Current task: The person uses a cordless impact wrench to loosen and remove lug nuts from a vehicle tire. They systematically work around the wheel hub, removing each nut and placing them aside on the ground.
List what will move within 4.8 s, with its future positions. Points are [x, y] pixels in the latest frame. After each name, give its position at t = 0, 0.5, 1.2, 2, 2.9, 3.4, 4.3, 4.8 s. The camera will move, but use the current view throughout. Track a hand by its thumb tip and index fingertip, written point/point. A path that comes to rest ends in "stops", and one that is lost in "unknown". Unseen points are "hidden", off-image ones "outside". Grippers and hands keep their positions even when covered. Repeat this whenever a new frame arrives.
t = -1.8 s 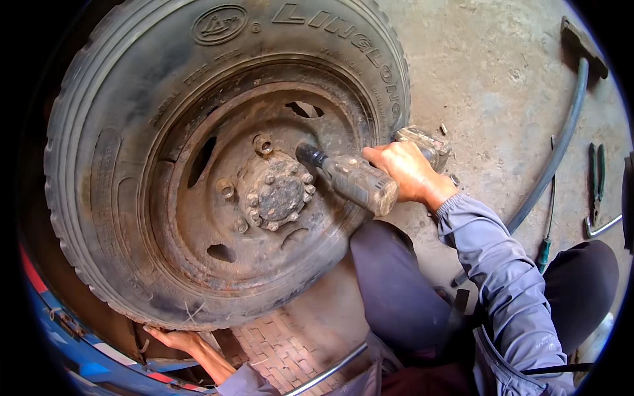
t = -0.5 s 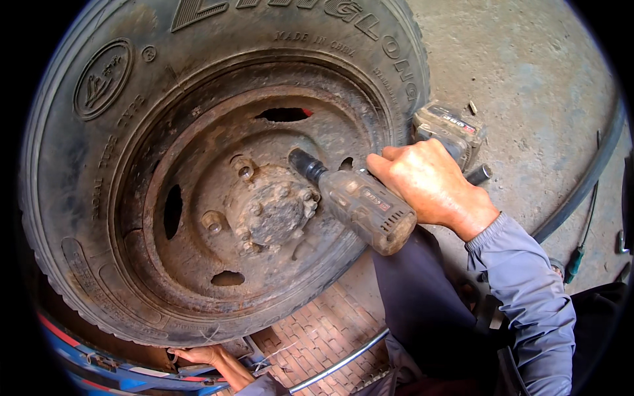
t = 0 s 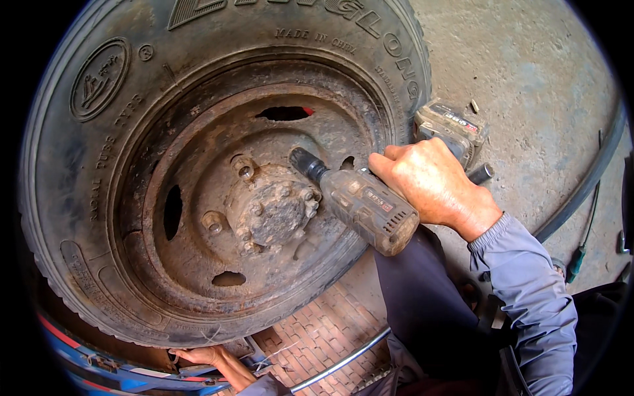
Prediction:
cordless impact wrench: [367, 204] [366, 204] [367, 205] [367, 203] [369, 202] [369, 200] [384, 183] [387, 179]
left hand: [171, 352]/[164, 336] [169, 353]/[162, 336] [171, 353]/[163, 338] [171, 352]/[165, 338] [172, 353]/[165, 337] [171, 354]/[163, 337] [177, 350]/[174, 332] [178, 348]/[176, 327]

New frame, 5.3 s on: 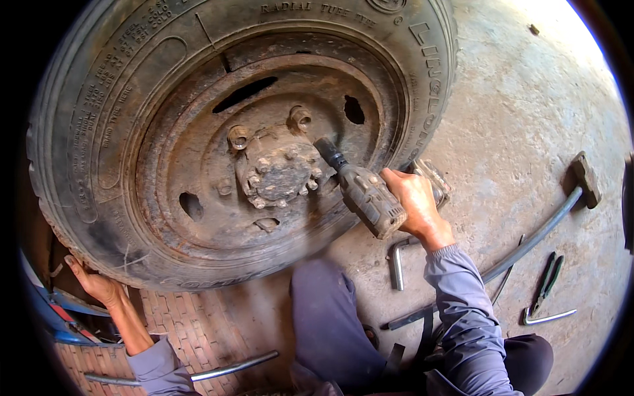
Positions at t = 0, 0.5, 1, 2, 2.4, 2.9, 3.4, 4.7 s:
cordless impact wrench: [371, 197] [368, 196] [373, 193] [381, 189] [381, 192] [366, 242] [346, 249] [358, 220]
left hand: [66, 261]/[72, 238] [70, 260]/[77, 235] [167, 336]/[147, 278] [367, 315]/[359, 269] [339, 244]/[343, 225] [328, 193]/[352, 196] [316, 205]/[336, 208] [314, 181]/[334, 187]
right hand: [378, 202]/[387, 184] [377, 201]/[383, 181] [377, 199]/[383, 171] [375, 201]/[373, 177] [369, 208]/[368, 188] [362, 255]/[368, 235] [341, 262]/[351, 246] [344, 239]/[345, 222]

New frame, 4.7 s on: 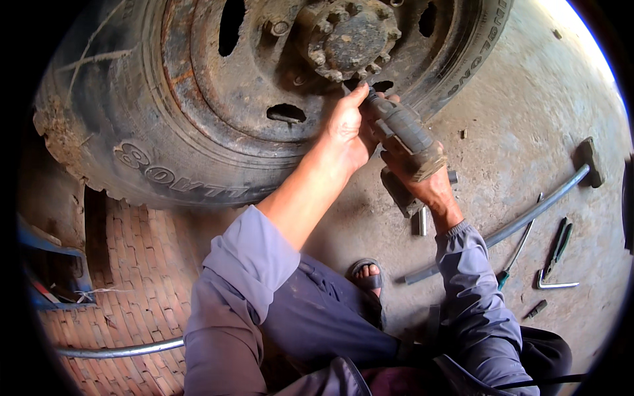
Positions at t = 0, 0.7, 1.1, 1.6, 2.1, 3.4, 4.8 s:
cordless impact wrench: [405, 134] [413, 134] [412, 140] [416, 134] [423, 131] [421, 127] [426, 122]
left hand: [361, 82]/[381, 93] [376, 86]/[392, 93] [371, 91]/[390, 98] [380, 86]/[397, 93] [382, 84]/[393, 87] [384, 81]/[385, 91] [392, 88]/[402, 106]
right hand: [385, 155]/[388, 135] [389, 156]/[407, 135] [392, 165]/[400, 142] [389, 161]/[401, 135] [395, 157]/[405, 135] [387, 153]/[385, 149] [406, 145]/[403, 127]

